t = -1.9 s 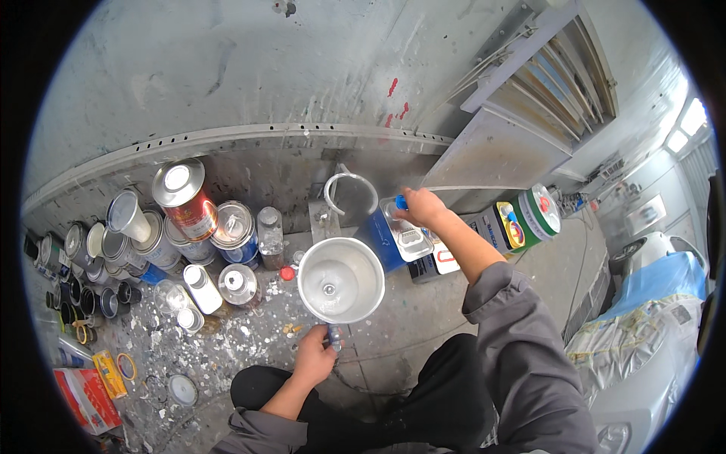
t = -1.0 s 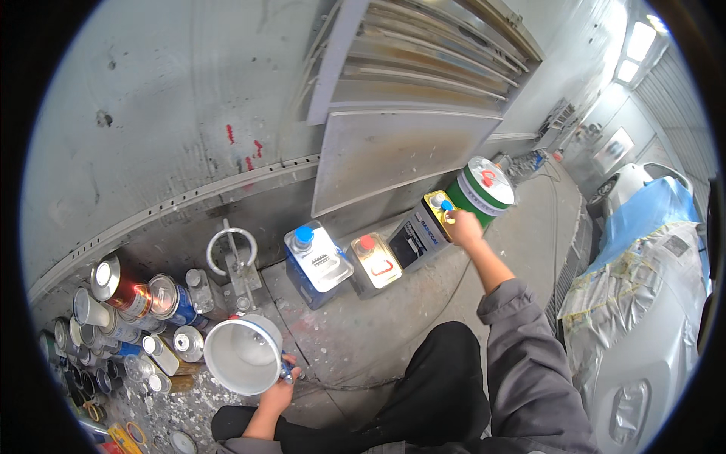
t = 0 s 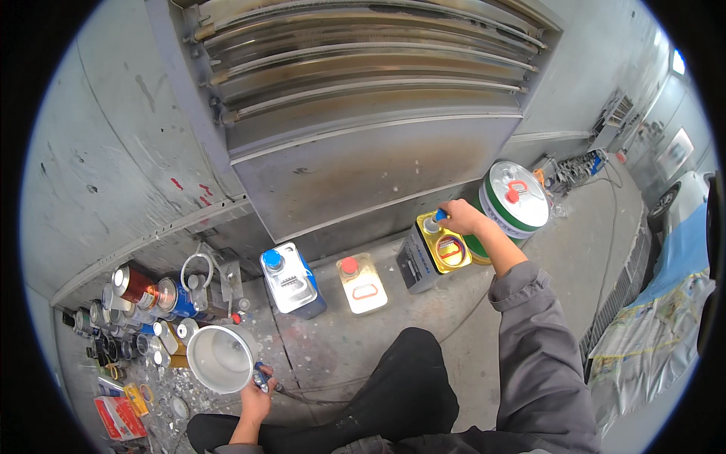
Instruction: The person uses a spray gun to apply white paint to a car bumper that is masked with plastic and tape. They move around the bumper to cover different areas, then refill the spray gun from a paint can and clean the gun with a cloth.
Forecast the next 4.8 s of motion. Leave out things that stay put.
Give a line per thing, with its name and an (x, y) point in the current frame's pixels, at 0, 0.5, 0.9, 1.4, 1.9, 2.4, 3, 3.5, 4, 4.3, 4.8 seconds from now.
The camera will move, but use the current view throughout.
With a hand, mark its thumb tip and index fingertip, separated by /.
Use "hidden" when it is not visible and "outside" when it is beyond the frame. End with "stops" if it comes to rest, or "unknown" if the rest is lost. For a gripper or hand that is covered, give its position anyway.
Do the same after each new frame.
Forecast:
spray gun with white cup: (233, 362) (242, 366) (251, 366) (243, 360) (213, 379) (218, 383) (286, 373) (343, 372) (363, 364) (364, 357) (364, 351)
green metal drum with red handle: (509, 204) (509, 204) (509, 204) (509, 204) (501, 211) (518, 214) (523, 282) (490, 403) (417, 427) (407, 438) (365, 451)
left hand: (274, 382)/(268, 375) (277, 383)/(272, 375) (281, 384)/(277, 375) (280, 379)/(274, 371) (261, 398)/(253, 391) (261, 406)/(258, 401) (286, 392)/(289, 380) (307, 393)/(314, 384) (321, 398)/(324, 387) (327, 396)/(327, 385) (328, 393)/(328, 380)
right hand: (441, 224)/(441, 212) (437, 224)/(433, 217) (431, 223)/(439, 218) (426, 227)/(439, 223) (503, 188)/(515, 186) (528, 186)/(524, 190) (572, 253)/(571, 255) (483, 420)/(473, 412) (376, 408)/(388, 422) (353, 399)/(370, 403) (325, 391)/(341, 397)

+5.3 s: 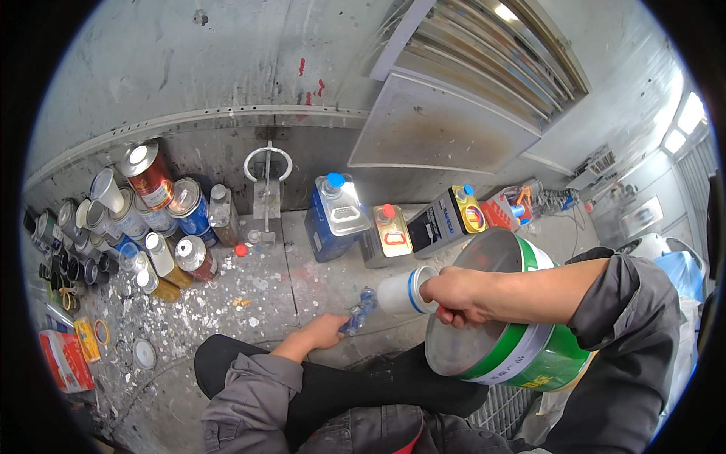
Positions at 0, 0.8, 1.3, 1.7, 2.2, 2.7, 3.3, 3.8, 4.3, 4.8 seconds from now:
spray gun with white cup: (388, 296) (406, 273) (343, 247) (313, 266) (308, 262) (295, 244) (179, 169) (63, 277) (111, 433) outside
round spray cup lid: (144, 354) (144, 354) (144, 354) (144, 354) (144, 354) (144, 354) (142, 343) (143, 422) hidden hidden
green metal drum with red handle: (507, 314) (547, 270) (519, 239) (492, 220) (480, 227) (399, 278) (399, 278) hidden hidden hidden
left hand: (342, 337)/(344, 324) (364, 316)/(365, 305) (337, 310)/(335, 301) (315, 332)/(311, 324) (312, 336)/(304, 319) (305, 343)/(297, 322) (173, 350)/(156, 330) (140, 434)/(145, 410) unknown
right hand: (421, 295)/(424, 305) (542, 264)/(540, 269) (536, 232)/(539, 233) (500, 204)/(500, 208) (492, 207)/(496, 196) (281, 308)/(283, 299) (186, 250)/(192, 233) (96, 328)/(88, 315) (137, 437)/(120, 427) (152, 453)/(134, 449)

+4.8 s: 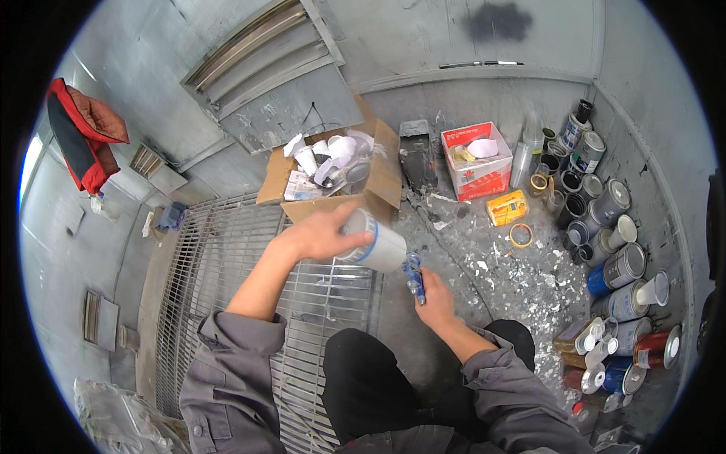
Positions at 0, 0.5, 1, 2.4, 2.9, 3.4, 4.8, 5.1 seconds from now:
spray gun with white cup: (389, 254) (376, 267) (345, 299) (349, 232) (346, 239) (351, 247) (327, 257) (326, 255)
round spray cup lid: (356, 236) (356, 246) (311, 286) (333, 202) (328, 213) (332, 222) (299, 247) (299, 240)
left hand: (367, 240)/(350, 203) (376, 251)/(362, 219) (326, 305)/(305, 270) (409, 401)/(411, 389) (392, 405)/(396, 394) (394, 404)/(398, 397) (384, 380)/(394, 355) (386, 383)/(395, 359)
right hand: (418, 291)/(422, 269) (402, 303)/(401, 279) (356, 321)/(350, 299) (360, 274)/(366, 278) (361, 276)/(368, 274) (366, 279)/(375, 275) (346, 272)/(364, 271) (345, 275)/(361, 275)

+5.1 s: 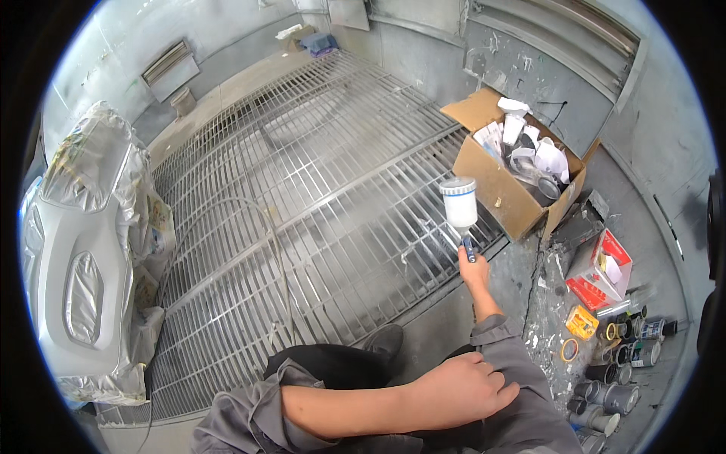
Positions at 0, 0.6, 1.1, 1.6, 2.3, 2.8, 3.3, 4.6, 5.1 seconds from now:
spray gun with white cup: (463, 218) (473, 219) (483, 221) (491, 221) (487, 225) (482, 227) (494, 224) (475, 232) (485, 230)
round spray cup lid: (458, 185) (476, 186) (489, 188) (500, 188) (499, 193) (489, 192) (504, 189) (479, 198) (493, 193)
left hand: (480, 401)/(506, 387) (488, 402)/(507, 389) (487, 411)/(502, 401) (491, 412)/(510, 400) (480, 415)/(498, 403) (484, 418)/(497, 408) (494, 414)/(509, 404) (485, 408)/(506, 398) (481, 401)/(502, 389)
right hand: (463, 251)/(468, 261) (469, 248)/(470, 262) (469, 250)/(471, 263) (479, 250)/(477, 267) (469, 256)/(468, 272) (473, 259)/(470, 274) (480, 260)/(478, 272) (476, 264)/(477, 277) (472, 260)/(471, 275)

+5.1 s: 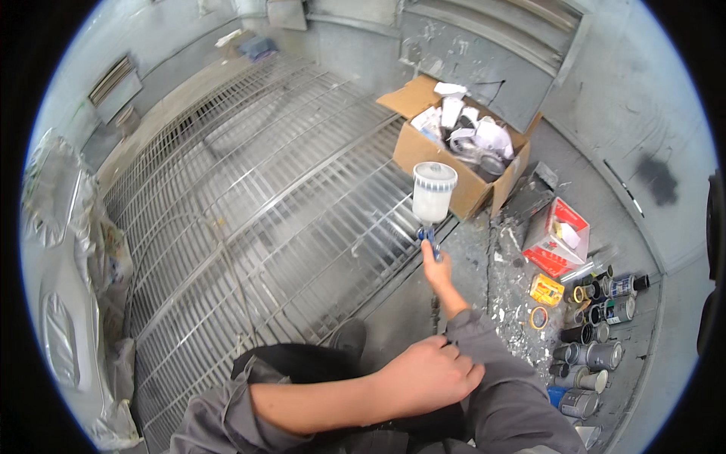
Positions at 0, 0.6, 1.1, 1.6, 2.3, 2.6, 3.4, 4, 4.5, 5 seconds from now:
spray gun with white cup: (430, 211) (425, 205) (424, 209) (419, 206) (424, 211) (435, 255) (519, 266) (543, 264) (556, 280) (580, 219)
round spray cup lid: (434, 174) (427, 171) (425, 175) (417, 171) (427, 171) (485, 236) (567, 239) (588, 196) (338, 245) (311, 244)
left hand: (451, 378)/(471, 363) (449, 382)/(464, 369) (454, 376)/(473, 362) (451, 372)/(472, 356) (448, 307)/(465, 280) (469, 272)/(507, 228) (570, 259)/(563, 224) (598, 205)/(595, 186) (342, 257)/(332, 228) (318, 259)/(307, 231)
right hand: (421, 242)/(423, 257) (420, 245)/(422, 260) (422, 242)/(425, 257) (416, 244)/(422, 256) (413, 253)/(422, 244) (435, 292)/(445, 274) (501, 303)/(516, 295) (516, 300)/(534, 292) (524, 308)/(547, 296) (568, 267)/(583, 244)

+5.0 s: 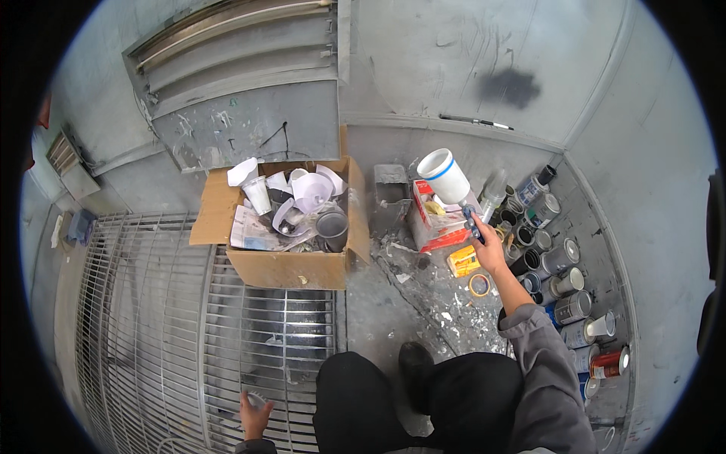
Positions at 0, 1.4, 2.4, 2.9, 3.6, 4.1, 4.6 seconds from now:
spray gun with white cup: (454, 192) (429, 168) (611, 436) (554, 379) (539, 428) (549, 433) outside
round spray cup lid: (256, 401) (265, 393) (456, 353) (459, 357) (459, 357) (459, 357) hidden
left hand: (272, 406)/(243, 391) (283, 401)/(253, 383) (457, 368)/(481, 347) (520, 432)/(525, 419) outside outside outside
right hand: (473, 242)/(473, 214) (462, 201)/(453, 183) outside outside unknown

